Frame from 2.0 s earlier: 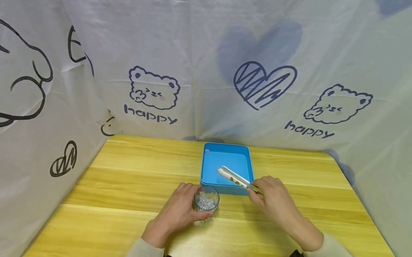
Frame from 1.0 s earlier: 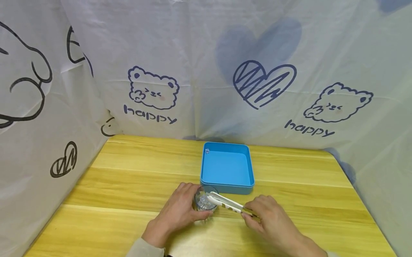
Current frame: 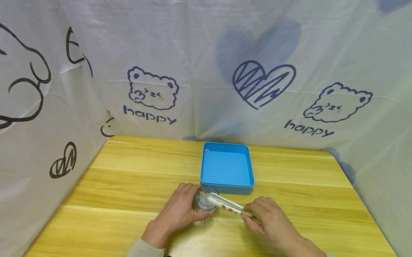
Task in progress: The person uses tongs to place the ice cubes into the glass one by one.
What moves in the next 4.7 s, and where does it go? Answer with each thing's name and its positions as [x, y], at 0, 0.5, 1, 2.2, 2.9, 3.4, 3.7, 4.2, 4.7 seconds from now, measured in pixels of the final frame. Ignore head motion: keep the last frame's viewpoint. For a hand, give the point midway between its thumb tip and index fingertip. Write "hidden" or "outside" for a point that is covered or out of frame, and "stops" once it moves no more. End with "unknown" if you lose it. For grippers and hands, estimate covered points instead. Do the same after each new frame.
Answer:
white and gold tongs: [233, 207] [233, 207] [233, 206] [237, 189] [235, 162] [230, 157] [226, 155] [218, 154] [218, 156]
right hand: [238, 209] [238, 209] [238, 209] [243, 193] [241, 167] [235, 162] [231, 160] [224, 160] [223, 160]

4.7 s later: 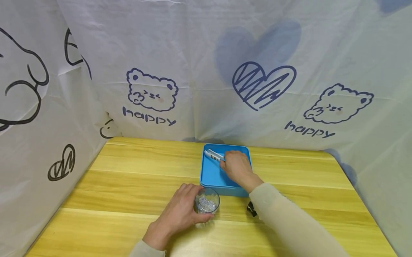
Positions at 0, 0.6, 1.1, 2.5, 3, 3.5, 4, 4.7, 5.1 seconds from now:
white and gold tongs: [218, 157] [222, 159] [227, 163] [240, 176] [235, 192] [231, 204] [230, 208] [230, 208] [234, 205]
clear ice cube: [207, 152] [211, 153] [214, 157] [221, 166] [212, 181] [207, 194] [206, 199] hidden hidden
right hand: [223, 162] [227, 163] [232, 167] [244, 181] [243, 197] [237, 207] [235, 210] [235, 210] [240, 209]

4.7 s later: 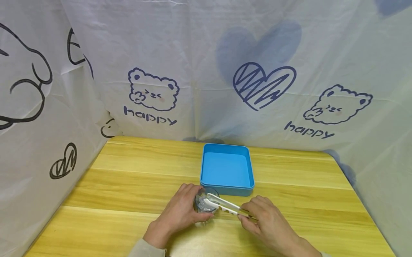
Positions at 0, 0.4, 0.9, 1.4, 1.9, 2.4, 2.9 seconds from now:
white and gold tongs: [230, 207] [234, 204] [279, 192] [319, 207] [325, 211] stops
right hand: [235, 209] [240, 208] [281, 200] [319, 212] [320, 222] stops

